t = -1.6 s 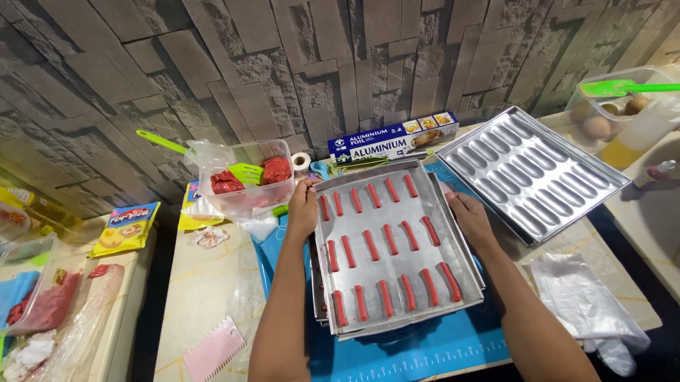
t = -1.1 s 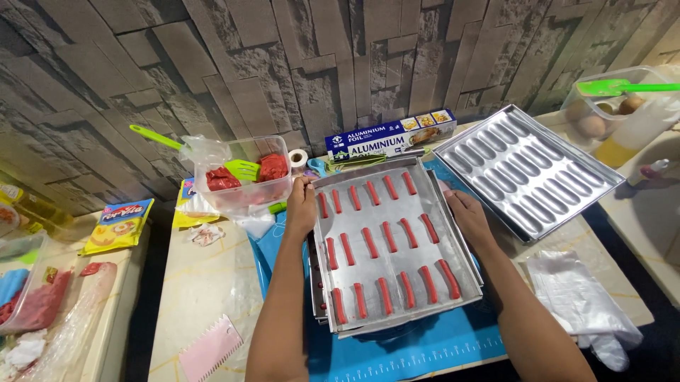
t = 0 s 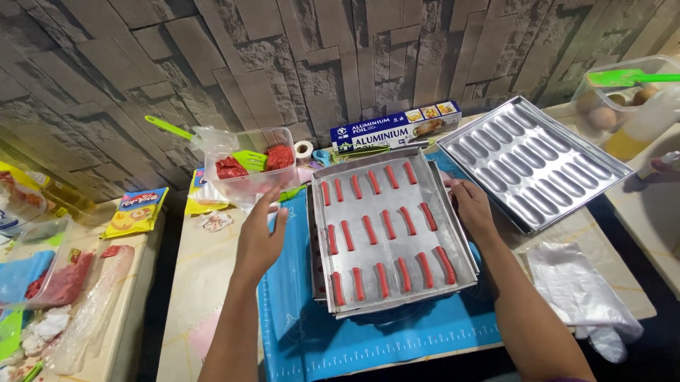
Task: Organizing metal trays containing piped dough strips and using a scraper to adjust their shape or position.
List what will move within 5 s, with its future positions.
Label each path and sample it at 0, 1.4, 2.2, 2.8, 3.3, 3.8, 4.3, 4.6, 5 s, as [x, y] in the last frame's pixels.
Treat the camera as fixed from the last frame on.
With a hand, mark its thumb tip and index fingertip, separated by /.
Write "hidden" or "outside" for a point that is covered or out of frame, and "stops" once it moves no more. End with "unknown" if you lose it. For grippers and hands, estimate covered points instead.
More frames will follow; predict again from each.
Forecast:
pink serrated scraper: [203, 332] [215, 320] [238, 269] [289, 197] [283, 204] [291, 214] [283, 216] stops
left hand: [283, 210]/[278, 191] [230, 329]/[197, 321] [222, 271]/[215, 265] [275, 199]/[273, 188] [267, 205]/[271, 201] [305, 244]/[293, 215] [283, 271]/[273, 255] [272, 257]/[264, 248] [271, 223]/[265, 215]

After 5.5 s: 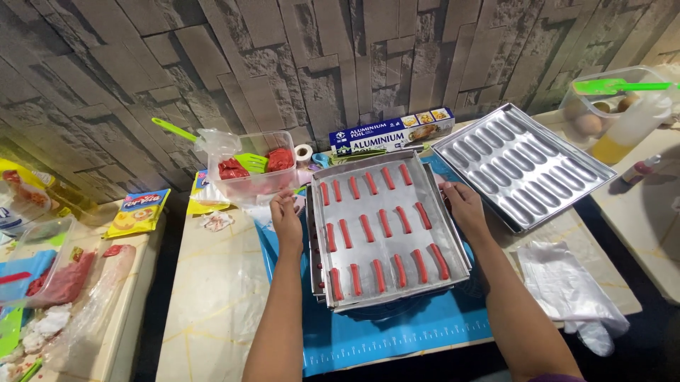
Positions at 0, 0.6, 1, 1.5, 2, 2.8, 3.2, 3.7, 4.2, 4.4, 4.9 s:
stack of metal trays with red dough strips: [384, 227] [378, 230] [381, 233] [340, 260] [274, 292] [224, 279] stops
metal tray with oblong molds: [523, 166] [523, 166] [523, 166] [523, 166] [523, 166] [523, 166] [523, 166] [523, 166] [520, 164] [523, 159] [532, 147]
left hand: [289, 199]/[289, 195] [303, 204]/[305, 196] [310, 210]/[306, 207] [267, 235]/[267, 227] [200, 272]/[215, 274] [154, 264]/[169, 259] [126, 263]/[118, 248] [348, 219]/[354, 202] [366, 216]/[372, 209] [359, 215]/[366, 208] [354, 215]/[358, 206]
right hand: [447, 181]/[439, 186] [439, 185]/[436, 182] [432, 183]/[426, 197] [394, 207]/[387, 219] [333, 235]/[331, 230] [281, 226]/[289, 224] [319, 223]/[317, 216] [428, 188]/[423, 179] [477, 191]/[474, 182] [492, 179]/[487, 172] [510, 161]/[506, 158]

